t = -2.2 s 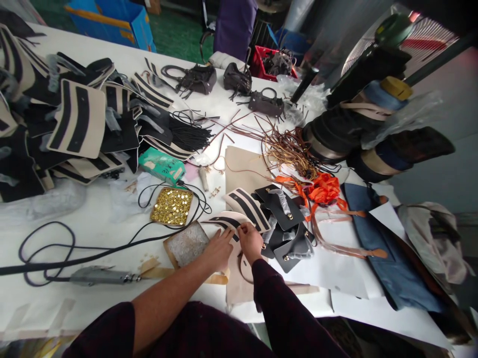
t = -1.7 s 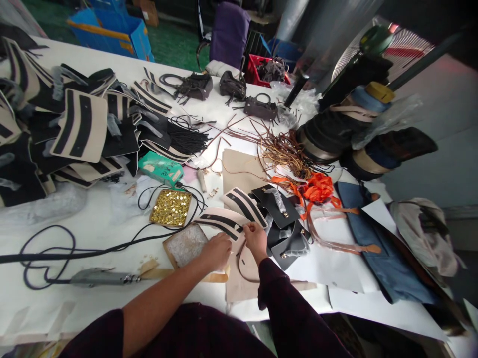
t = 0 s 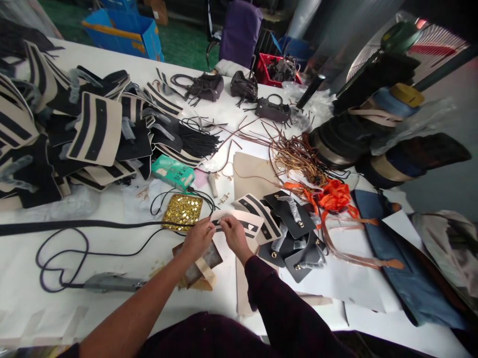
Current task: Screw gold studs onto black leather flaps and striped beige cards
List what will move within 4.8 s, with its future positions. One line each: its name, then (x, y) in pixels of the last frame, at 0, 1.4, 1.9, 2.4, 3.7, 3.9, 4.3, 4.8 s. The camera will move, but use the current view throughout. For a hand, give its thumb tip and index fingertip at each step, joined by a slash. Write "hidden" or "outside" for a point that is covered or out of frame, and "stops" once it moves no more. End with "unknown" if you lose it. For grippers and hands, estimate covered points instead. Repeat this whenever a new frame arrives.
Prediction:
beige card with black stripes: (238, 223) (221, 256) outside hidden hidden hidden hidden hidden
translucent tan tape strip: (205, 270) (204, 284) (209, 302) (218, 306) (227, 293) stops
left hand: (214, 229)/(215, 233) (211, 251)/(210, 253) (216, 274)/(216, 265) (227, 290)/(230, 274) (233, 274)/(231, 278) (231, 274)/(230, 277) (229, 273)/(228, 277) (227, 272)/(228, 276)
right hand: (223, 222)/(222, 226) (228, 242)/(231, 230) (293, 338)/(298, 350) unknown

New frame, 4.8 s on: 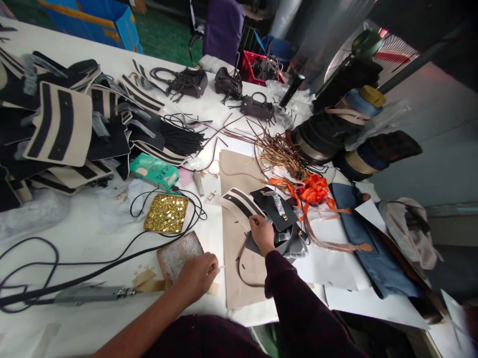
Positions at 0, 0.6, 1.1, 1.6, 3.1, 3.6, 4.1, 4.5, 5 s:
beige card with black stripes: (243, 208) (245, 215) (244, 279) (254, 279) (249, 281) (251, 280) (253, 276) (248, 281) (247, 291)
translucent tan tape strip: (214, 287) (215, 298) (207, 345) (205, 357) (198, 342) (199, 343) (206, 341) (204, 341) (201, 330)
left hand: (214, 269)/(215, 272) (217, 284)/(217, 287) (233, 321)/(224, 319) (244, 339)/(234, 329) (236, 320)/(225, 316) (236, 323)/(225, 318) (236, 313)/(228, 312) (233, 313)/(225, 312) (230, 305)/(224, 305)
right hand: (253, 221)/(250, 221) (253, 226)/(251, 228) (257, 302)/(250, 300) (257, 307)/(254, 307) (244, 302)/(240, 305) (234, 319)/(234, 318) (238, 312)/(236, 316) (267, 297)/(260, 297) (267, 279)/(262, 283)

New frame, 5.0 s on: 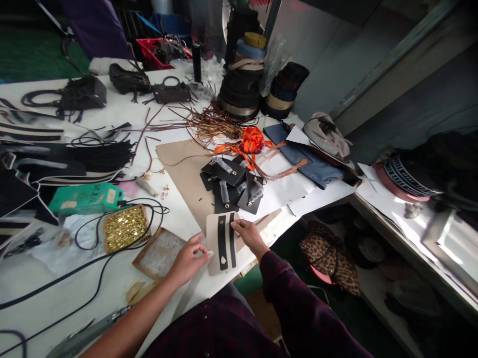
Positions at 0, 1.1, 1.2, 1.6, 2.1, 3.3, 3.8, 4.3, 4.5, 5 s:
beige card with black stripes: (223, 241) (226, 262) (226, 260) (227, 257) (228, 257) (228, 260) (228, 259) (224, 261) (224, 261) (225, 266)
translucent tan tape strip: (193, 287) (194, 295) (194, 294) (195, 291) (195, 292) (193, 296) (192, 296) (188, 297) (187, 298) (184, 301)
left hand: (211, 257)/(207, 261) (215, 251)/(211, 255) (216, 251)/(212, 255) (218, 250)/(215, 253) (218, 251)/(216, 254) (218, 253)/(217, 256) (216, 253)/(215, 256) stops
right hand: (232, 223)/(233, 229) (216, 237)/(215, 240) (216, 236)/(215, 239) (220, 233)/(217, 235) (221, 234)/(219, 238) (221, 239)/(216, 239) (220, 236)/(218, 237) (221, 236)/(222, 242) (219, 237)/(221, 242) (218, 237)/(225, 226)

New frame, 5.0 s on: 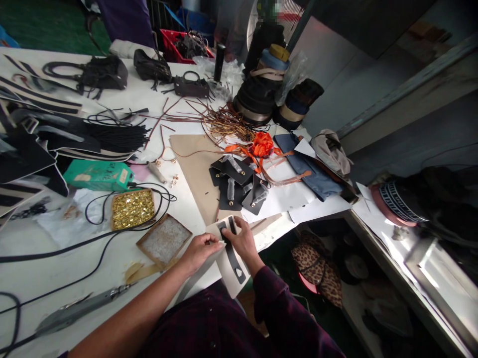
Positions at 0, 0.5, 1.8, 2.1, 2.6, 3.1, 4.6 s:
translucent tan tape strip: (191, 282) (192, 282) (188, 302) (204, 275) (218, 262) (216, 255) (212, 254)
black flap with striped beige side: (255, 196) (255, 196) (255, 196) (259, 196) (264, 201) (196, 218) (196, 218)
black flap with striped beige side: hidden hidden hidden hidden (255, 188) (255, 188) (239, 204)
left hand: (224, 244)/(219, 246) (217, 240)/(212, 242) (219, 256)/(216, 254) (214, 254)/(209, 257) (218, 248)/(212, 247) (215, 247)/(210, 252) (209, 242)/(207, 248)
right hand: (225, 229)/(232, 220) (237, 256)/(248, 237) (278, 296)/(280, 291) (268, 204)/(271, 201) (275, 204)/(267, 206) (224, 197)/(226, 201) (246, 203)/(243, 206)

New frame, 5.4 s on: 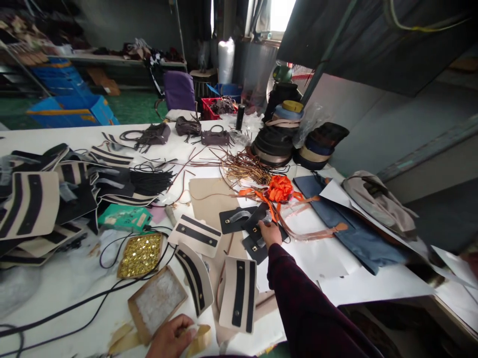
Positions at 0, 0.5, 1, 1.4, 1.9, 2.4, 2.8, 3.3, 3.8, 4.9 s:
translucent tan tape strip: (199, 339) (202, 340) (204, 343) (206, 339) (200, 342) (203, 336) (198, 331) (197, 334) (188, 352) (169, 349)
black flap with striped beige side: (259, 221) (269, 227) (279, 232) stops
black flap with striped beige side: (256, 247) (256, 247) (256, 247) (248, 258) (253, 241) (243, 252) stops
black flap with striped beige side: (236, 219) (236, 219) (236, 219) (236, 219) (236, 219) (238, 216) (230, 205) (229, 212) stops
white paper sheet: (288, 265) (288, 265) (280, 270) (275, 273) stops
left hand: (196, 326)/(192, 336) (202, 327)/(195, 339) (205, 331)/(199, 341) (205, 333)/(200, 343) (200, 328)/(196, 338) (202, 321)/(198, 331) (193, 321)/(190, 330) (190, 327)/(193, 325) (185, 330)/(189, 325) outside

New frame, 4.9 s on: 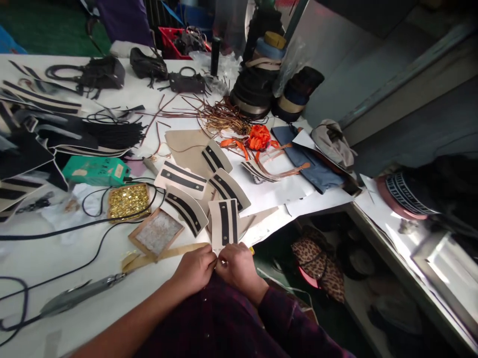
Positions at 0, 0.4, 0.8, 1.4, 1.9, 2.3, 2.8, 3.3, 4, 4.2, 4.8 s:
translucent tan tape strip: (179, 252) (181, 250) (183, 245) (183, 246) (184, 245) (183, 246) (182, 251) (171, 252) (190, 248) (191, 245) (189, 244)
black flap with striped beige side: (224, 223) (224, 223) (224, 219) (224, 219) (224, 220) (222, 222) (221, 219) (221, 219) (229, 217) stops
left hand: (213, 261)/(213, 268) (216, 260)/(215, 267) (215, 263)/(216, 264) (214, 265)/(214, 267) (213, 265)/(214, 268) (216, 263)/(216, 266) (217, 254)/(216, 260) (213, 245)/(218, 250) (218, 206)/(218, 211) stops
right hand: (222, 261)/(222, 265) (233, 239)/(229, 244) (226, 237)/(224, 238) (227, 237)/(227, 238) (227, 237)/(233, 236) (233, 231)/(232, 236) (221, 256)/(220, 256) (224, 239)/(223, 243) (225, 206)/(223, 210) stops

